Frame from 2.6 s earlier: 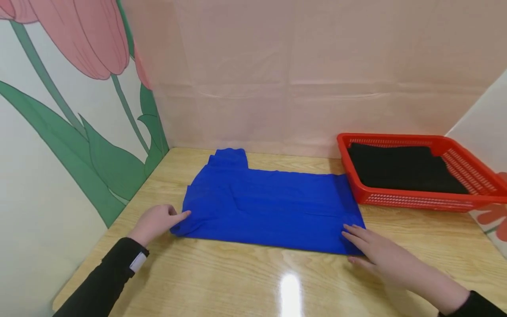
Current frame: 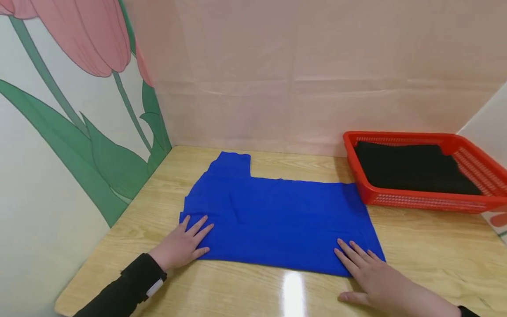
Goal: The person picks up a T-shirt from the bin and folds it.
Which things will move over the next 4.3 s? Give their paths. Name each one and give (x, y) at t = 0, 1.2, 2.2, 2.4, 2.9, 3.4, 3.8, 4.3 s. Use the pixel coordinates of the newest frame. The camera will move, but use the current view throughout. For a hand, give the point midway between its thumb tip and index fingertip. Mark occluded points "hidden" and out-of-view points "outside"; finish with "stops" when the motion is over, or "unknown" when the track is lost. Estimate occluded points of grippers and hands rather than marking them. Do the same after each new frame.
blue T-shirt: (280, 222) (278, 224) (290, 226) (290, 226) (283, 222) (276, 221) (277, 229) (278, 230)
left hand: (224, 237) (245, 166) (248, 157) (245, 159) (243, 148) (238, 159) (229, 189) (218, 219)
right hand: (347, 272) (335, 188) (343, 187) (344, 188) (346, 187) (341, 195) (345, 207) (347, 214)

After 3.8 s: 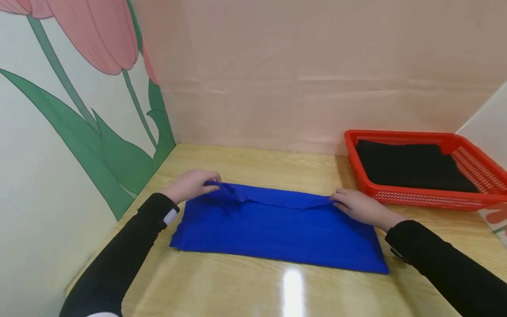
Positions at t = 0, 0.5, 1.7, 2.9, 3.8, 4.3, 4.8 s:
blue T-shirt: (279, 225) (280, 227) (284, 230) (283, 217) stops
left hand: (233, 187) (223, 215) (234, 232) (255, 199) (272, 188) (277, 203) (282, 205)
right hand: (345, 205) (347, 212) (351, 219) (334, 234) (318, 216) (302, 212) (303, 223)

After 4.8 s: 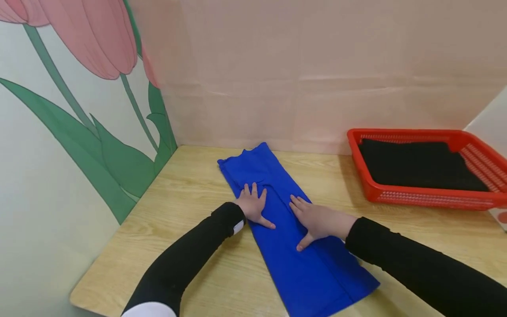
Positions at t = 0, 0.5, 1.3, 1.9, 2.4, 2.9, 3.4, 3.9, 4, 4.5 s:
blue T-shirt: (284, 220) (288, 222) (289, 220) (291, 210) (293, 204) (292, 202) (291, 209) stops
left hand: (284, 207) (295, 207) (292, 201) (291, 190) (292, 183) (293, 181) (299, 192) (277, 277) (274, 287) (275, 278)
right hand: (305, 225) (303, 233) (317, 218) (319, 205) (319, 196) (318, 193) (313, 203) (341, 291) (344, 298) (341, 299)

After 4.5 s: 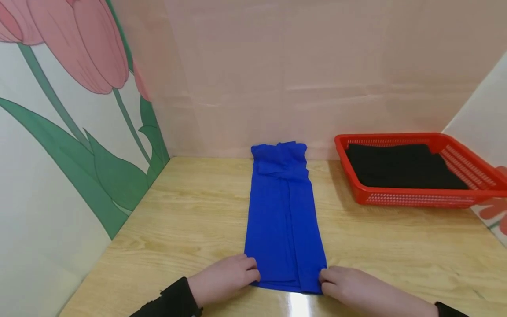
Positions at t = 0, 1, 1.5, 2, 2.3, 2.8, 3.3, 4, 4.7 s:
blue T-shirt: (283, 214) (284, 211) (286, 228) (288, 230) (289, 230) (287, 219) stops
left hand: (269, 284) (271, 268) (282, 299) (280, 274) (278, 231) (277, 199) (273, 202) (278, 257) (269, 258)
right hand: (335, 301) (343, 279) unknown

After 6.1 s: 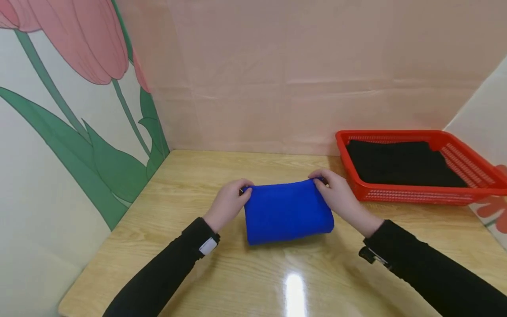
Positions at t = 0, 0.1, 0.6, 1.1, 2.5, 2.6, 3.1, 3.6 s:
blue T-shirt: (288, 211) (287, 211) (286, 210) (286, 211) (286, 211) (286, 210) (285, 199) (285, 190)
left hand: (267, 189) (267, 187) (266, 188) (266, 188) (283, 244) (282, 240) (280, 225) (281, 213)
right hand: (325, 178) (322, 177) (314, 183) (312, 184) (317, 250) (315, 248) (312, 234) (310, 222)

